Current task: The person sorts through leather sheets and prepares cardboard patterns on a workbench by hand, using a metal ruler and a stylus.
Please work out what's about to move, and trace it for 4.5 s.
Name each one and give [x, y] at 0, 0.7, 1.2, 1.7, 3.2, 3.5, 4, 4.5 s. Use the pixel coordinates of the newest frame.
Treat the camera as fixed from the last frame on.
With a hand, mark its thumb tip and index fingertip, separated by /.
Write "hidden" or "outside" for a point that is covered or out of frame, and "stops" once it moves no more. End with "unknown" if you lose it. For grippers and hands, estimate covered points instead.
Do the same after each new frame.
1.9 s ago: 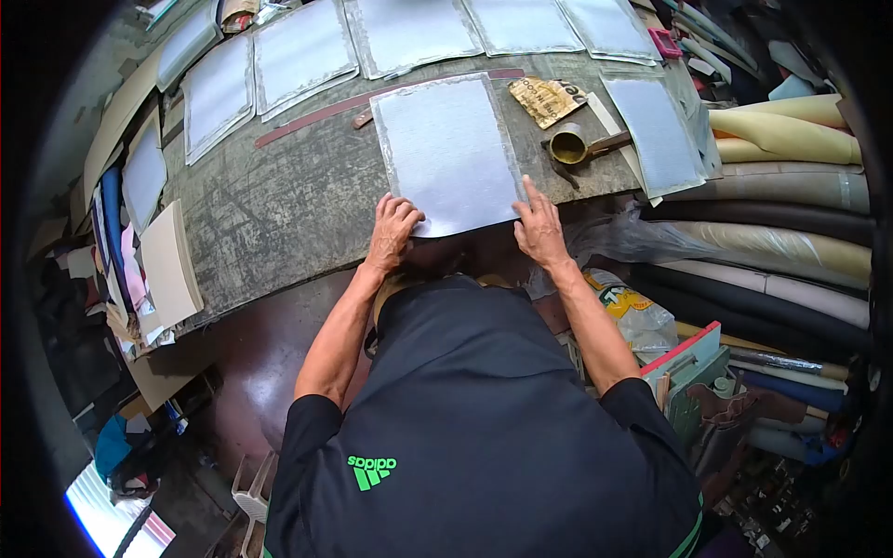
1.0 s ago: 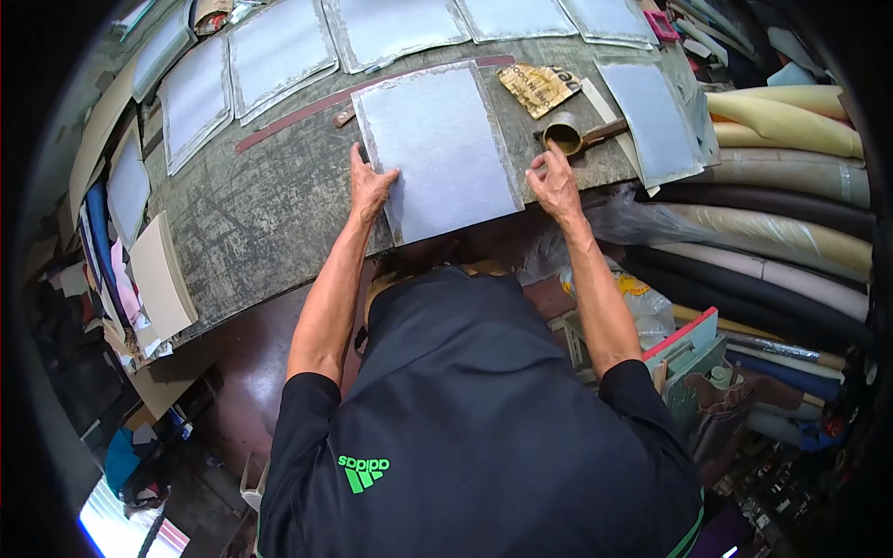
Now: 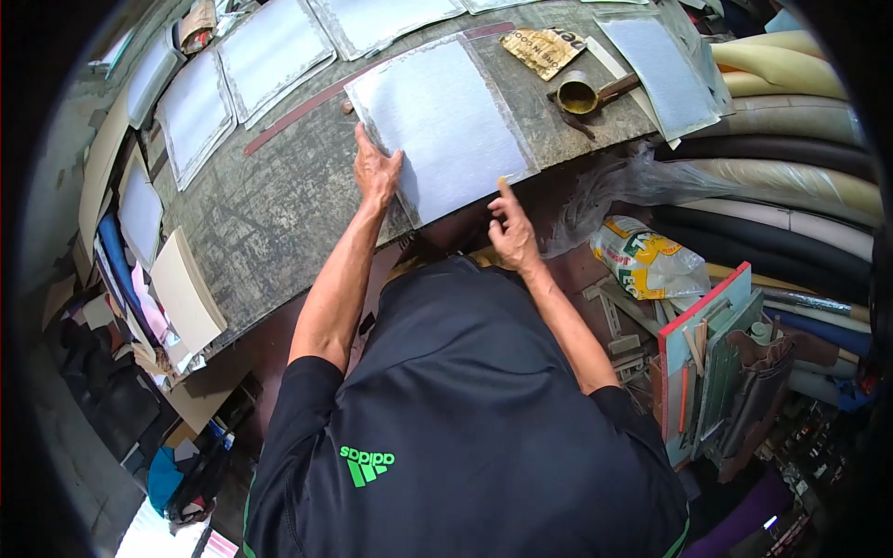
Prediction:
left hand: [398, 151]/[359, 124] [394, 150]/[352, 129] [380, 113]/[353, 100] [376, 113]/[346, 103] [373, 159]/[356, 133] stops
right hand: [497, 223]/[496, 204] [457, 247]/[449, 240] [556, 129]/[570, 120] [543, 136]/[553, 130] [456, 251]/[449, 242] [453, 250]/[448, 243] [440, 253]/[438, 247] [419, 261]/[415, 256]

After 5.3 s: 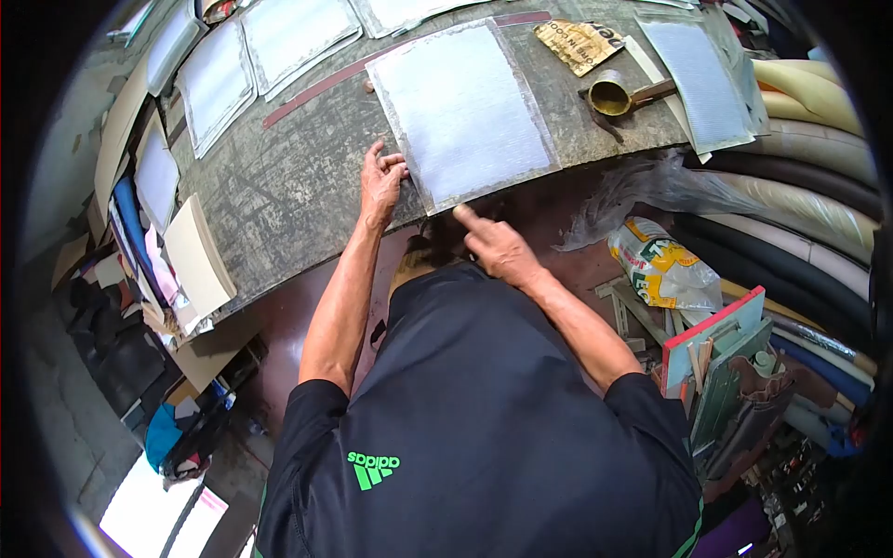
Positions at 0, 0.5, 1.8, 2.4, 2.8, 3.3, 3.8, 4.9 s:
white-backed leather sheet with glued edges: [462, 113] [461, 113] [221, 202] [99, 187] [159, 179] stops
left hand: [402, 165]/[384, 144] [419, 173]/[401, 160] [165, 258]/[164, 232] [87, 226]/[87, 217] [159, 216]/[152, 217] [246, 223]/[228, 212] [288, 226]/[264, 213] [372, 262]/[381, 259]
right hand: [479, 245]/[477, 240] [460, 256]/[453, 250] [214, 163]/[182, 163] [93, 174]/[87, 175] [169, 207]/[158, 203] [347, 184]/[336, 159] [424, 164]/[413, 135] [449, 110]/[449, 87]

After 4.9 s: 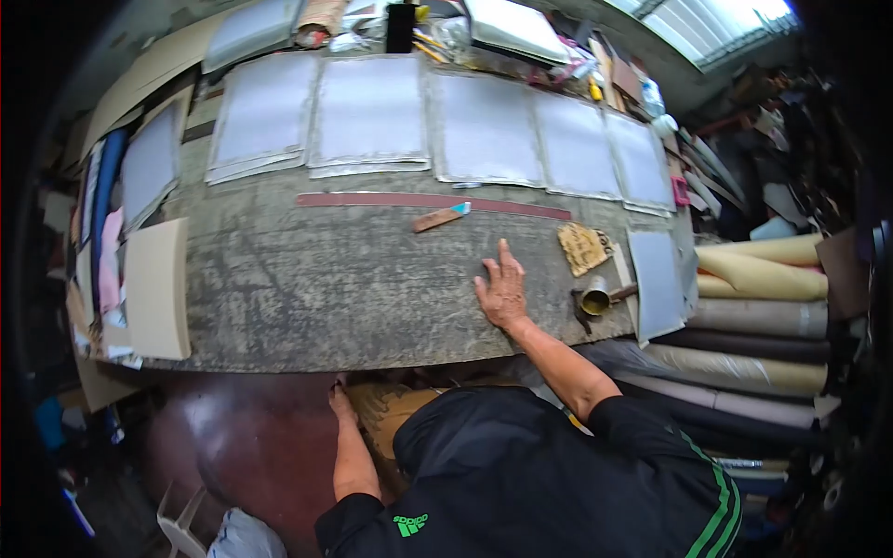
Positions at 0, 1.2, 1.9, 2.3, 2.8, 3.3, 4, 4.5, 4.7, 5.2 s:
white-backed leather sheet with glued edges: [657, 283] [657, 283] [657, 283] [657, 283] [657, 283] [657, 283] [652, 282] [651, 279] [674, 284] [672, 145]
left hand: [335, 379]/[341, 377] [398, 388]/[388, 389] [374, 296]/[347, 259] [376, 271]/[341, 240] [428, 271]/[420, 240] [651, 342]/[653, 332] [645, 310]/[633, 305] [646, 308]/[638, 304] [677, 289]/[667, 277] [690, 121]/[682, 120]
right hand: [479, 281]/[487, 261] [484, 284]/[494, 260] [482, 338]/[500, 312] [482, 338]/[500, 312] [538, 402]/[545, 399] [664, 350]/[656, 350] [674, 318]/[677, 320] [685, 315]/[688, 315] [710, 302]/[719, 298] [750, 156]/[752, 141]

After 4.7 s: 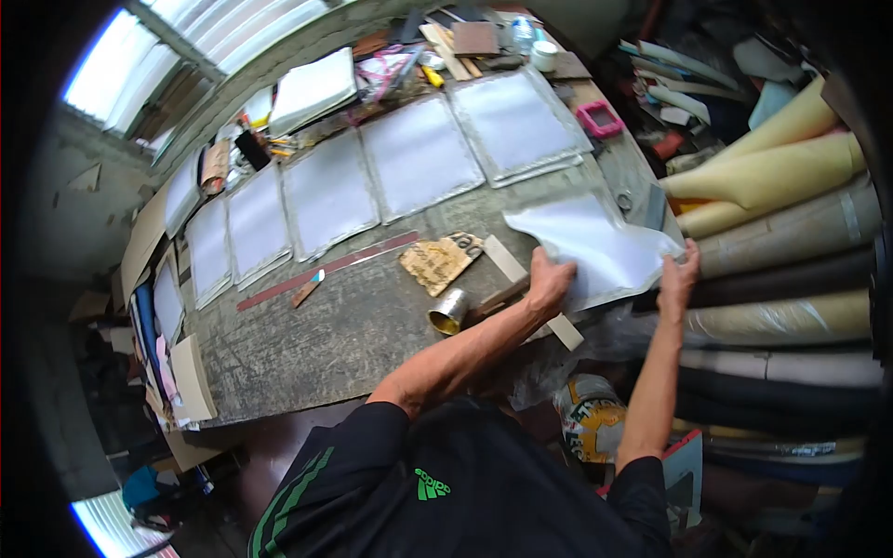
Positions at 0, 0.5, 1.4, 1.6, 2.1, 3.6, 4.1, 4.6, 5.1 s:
white-backed leather sheet with glued edges: [597, 251] [424, 105] [314, 85] [314, 85] [314, 85] [314, 85] [314, 85] [314, 85] hidden
small stack of white-backed leather sheets: [518, 124] [518, 124] [518, 124] [518, 124] [518, 124] [518, 116] [543, 73] [471, 32] [318, 68]
left hand: [570, 264]/[556, 252] [325, 109]/[334, 108] [291, 214]/[286, 201] [317, 277]/[318, 267] [378, 306]/[379, 304] [502, 152]/[498, 158] [521, 48]/[518, 38] outside [282, 102]/[275, 101]
right hand: [667, 254]/[687, 241] [475, 28]/outside [438, 145]/[457, 116] [590, 253]/[609, 238] [585, 287]/[589, 290] [581, 266]/[590, 258] stops

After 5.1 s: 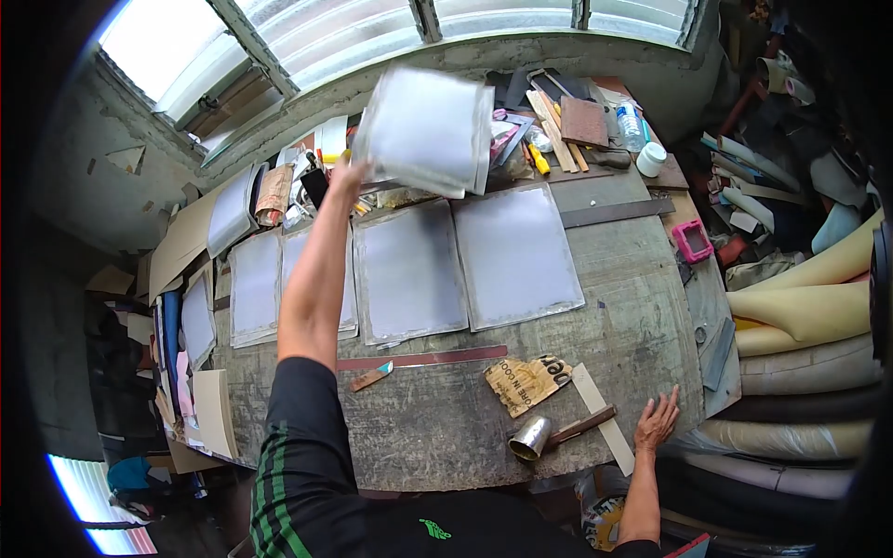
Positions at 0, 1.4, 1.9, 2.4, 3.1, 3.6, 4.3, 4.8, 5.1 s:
small stack of white-backed leather sheets: [426, 128] [431, 158] [431, 158] [431, 158] hidden hidden hidden hidden hidden
white-backed leather sheet with glued edges: [516, 255] [519, 255] [541, 240] [471, 68] [406, 148] [406, 148] [416, 152] [420, 155] [407, 141]
left hand: [370, 154]/[361, 148] [492, 303]/[485, 312] [533, 223]/[526, 215] [404, 21]/[410, 8] [361, 257]/[361, 254] [324, 266]/[324, 259] [359, 122]/[345, 123] [348, 117]/[325, 105] [335, 263]/[334, 257]
right hand: [653, 402]/[662, 395] [655, 401]/[664, 394] [655, 402]/[665, 394] [654, 401]/[664, 395] [654, 401]/[664, 393] [606, 342]/[615, 326] [505, 282]/[514, 263] stops

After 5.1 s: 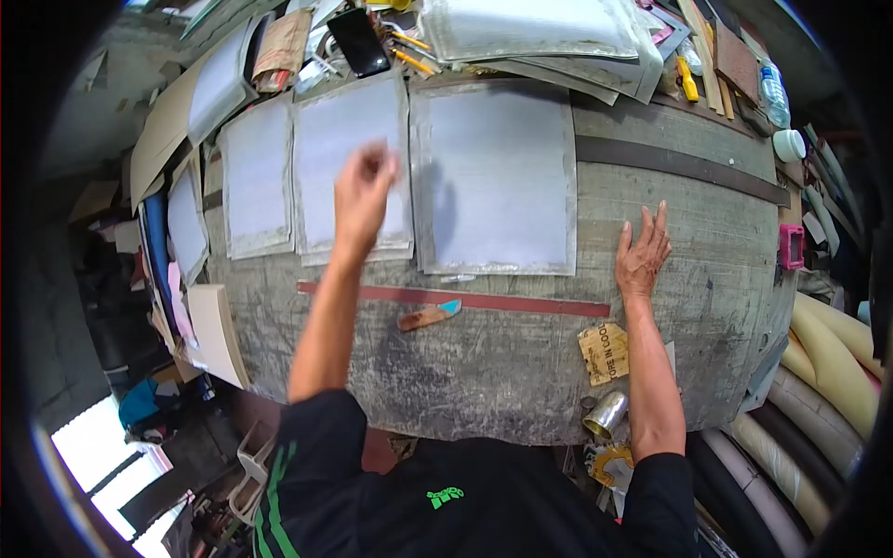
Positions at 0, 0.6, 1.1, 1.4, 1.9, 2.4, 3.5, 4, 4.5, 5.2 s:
white-backed leather sheet with glued edges: [494, 177] [494, 177] [499, 175] [490, 174] [189, 236] [172, 38] [221, 87] stops
small stack of white-backed leather sheets: [352, 160] [352, 160] [352, 160] [352, 160] [352, 160] [352, 160] [352, 160] [339, 173] [256, 205] [168, 63]
left hand: [392, 162]/[389, 150] [436, 252]/[423, 251] [460, 235]/[439, 227] [447, 215]/[434, 189] [98, 266]/[90, 258] [115, 82]/[114, 77] [301, 260]/[299, 249] [307, 244]/[308, 242] [187, 223]/[190, 200] [117, 103]/[122, 95]

